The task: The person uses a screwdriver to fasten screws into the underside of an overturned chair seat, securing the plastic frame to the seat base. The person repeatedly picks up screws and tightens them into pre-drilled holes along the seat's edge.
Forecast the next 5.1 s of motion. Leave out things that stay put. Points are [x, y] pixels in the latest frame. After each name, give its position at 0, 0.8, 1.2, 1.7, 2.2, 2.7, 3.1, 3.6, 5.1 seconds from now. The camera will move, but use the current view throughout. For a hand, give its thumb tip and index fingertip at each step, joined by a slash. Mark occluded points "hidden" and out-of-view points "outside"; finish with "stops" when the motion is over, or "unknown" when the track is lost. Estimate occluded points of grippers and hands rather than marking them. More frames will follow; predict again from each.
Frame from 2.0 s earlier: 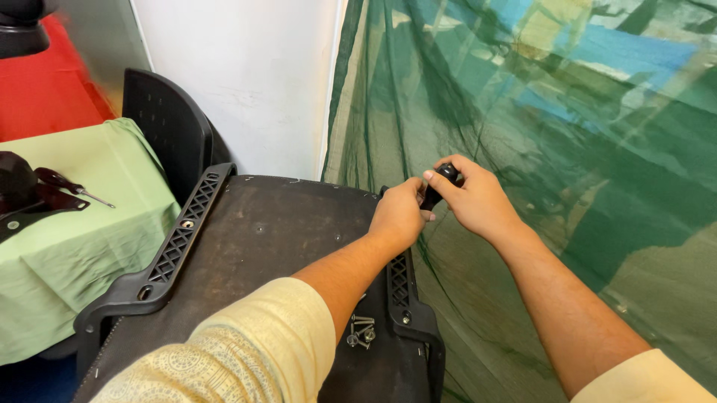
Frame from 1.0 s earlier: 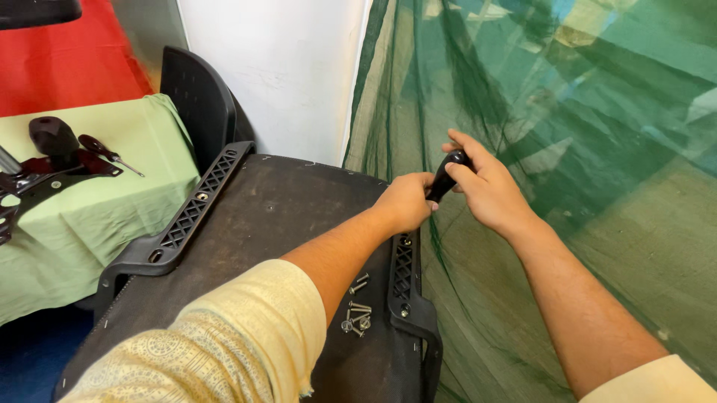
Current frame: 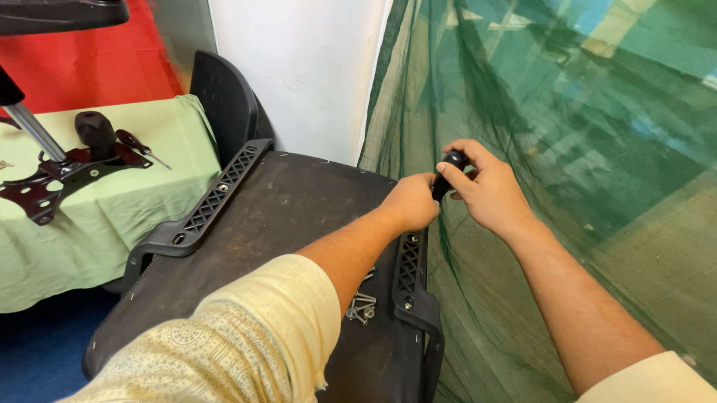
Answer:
right hand: [442, 166]/[447, 154] [443, 163]/[445, 148] [435, 162]/[445, 151] [428, 165]/[443, 147] [433, 160]/[441, 124] [431, 161]/[444, 155] [436, 164]/[446, 149] [447, 157]/[446, 134] [457, 161]/[452, 138]

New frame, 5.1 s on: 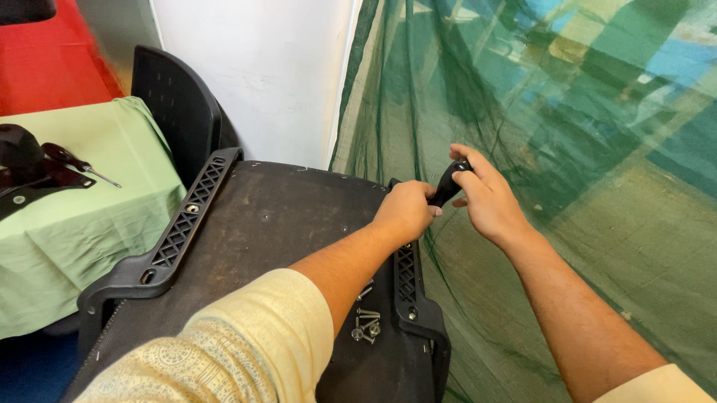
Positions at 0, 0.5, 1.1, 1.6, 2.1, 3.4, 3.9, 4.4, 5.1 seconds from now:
right hand: [458, 170]/[450, 145] [434, 173]/[452, 174] [453, 182]/[439, 160] [438, 175]/[443, 177] [437, 177]/[442, 168] [436, 179]/[449, 178] [431, 186]/[446, 174] [457, 177]/[448, 155] [450, 176]/[452, 146]

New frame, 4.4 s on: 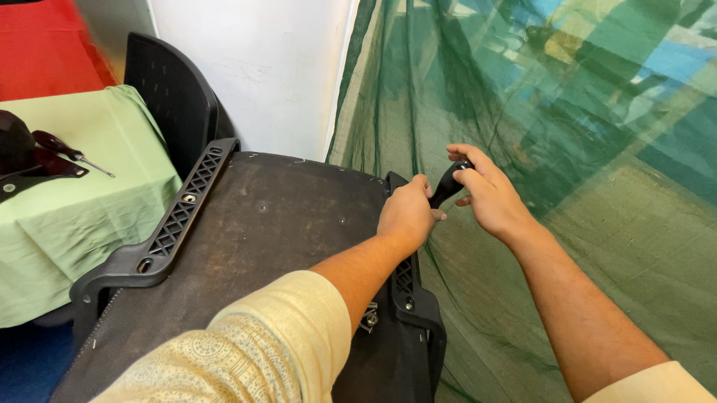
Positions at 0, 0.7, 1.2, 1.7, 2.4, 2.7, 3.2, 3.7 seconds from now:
black-handled screwdriver: [445, 189] [445, 186] [449, 192] [448, 182] [457, 187] stops
left hand: [443, 217]/[424, 196] [430, 210]/[434, 195] [446, 219]/[440, 198] [437, 203]/[442, 186] [454, 218]/[441, 194] [442, 211]/[441, 193] [457, 217]/[449, 192] [451, 216]/[445, 196]
right hand: [459, 169]/[450, 148] [452, 168]/[455, 139] [438, 178]/[463, 176] [456, 170]/[453, 149] [466, 167]/[469, 156] [464, 170]/[471, 143] [472, 167]/[466, 158] [459, 166]/[467, 179]

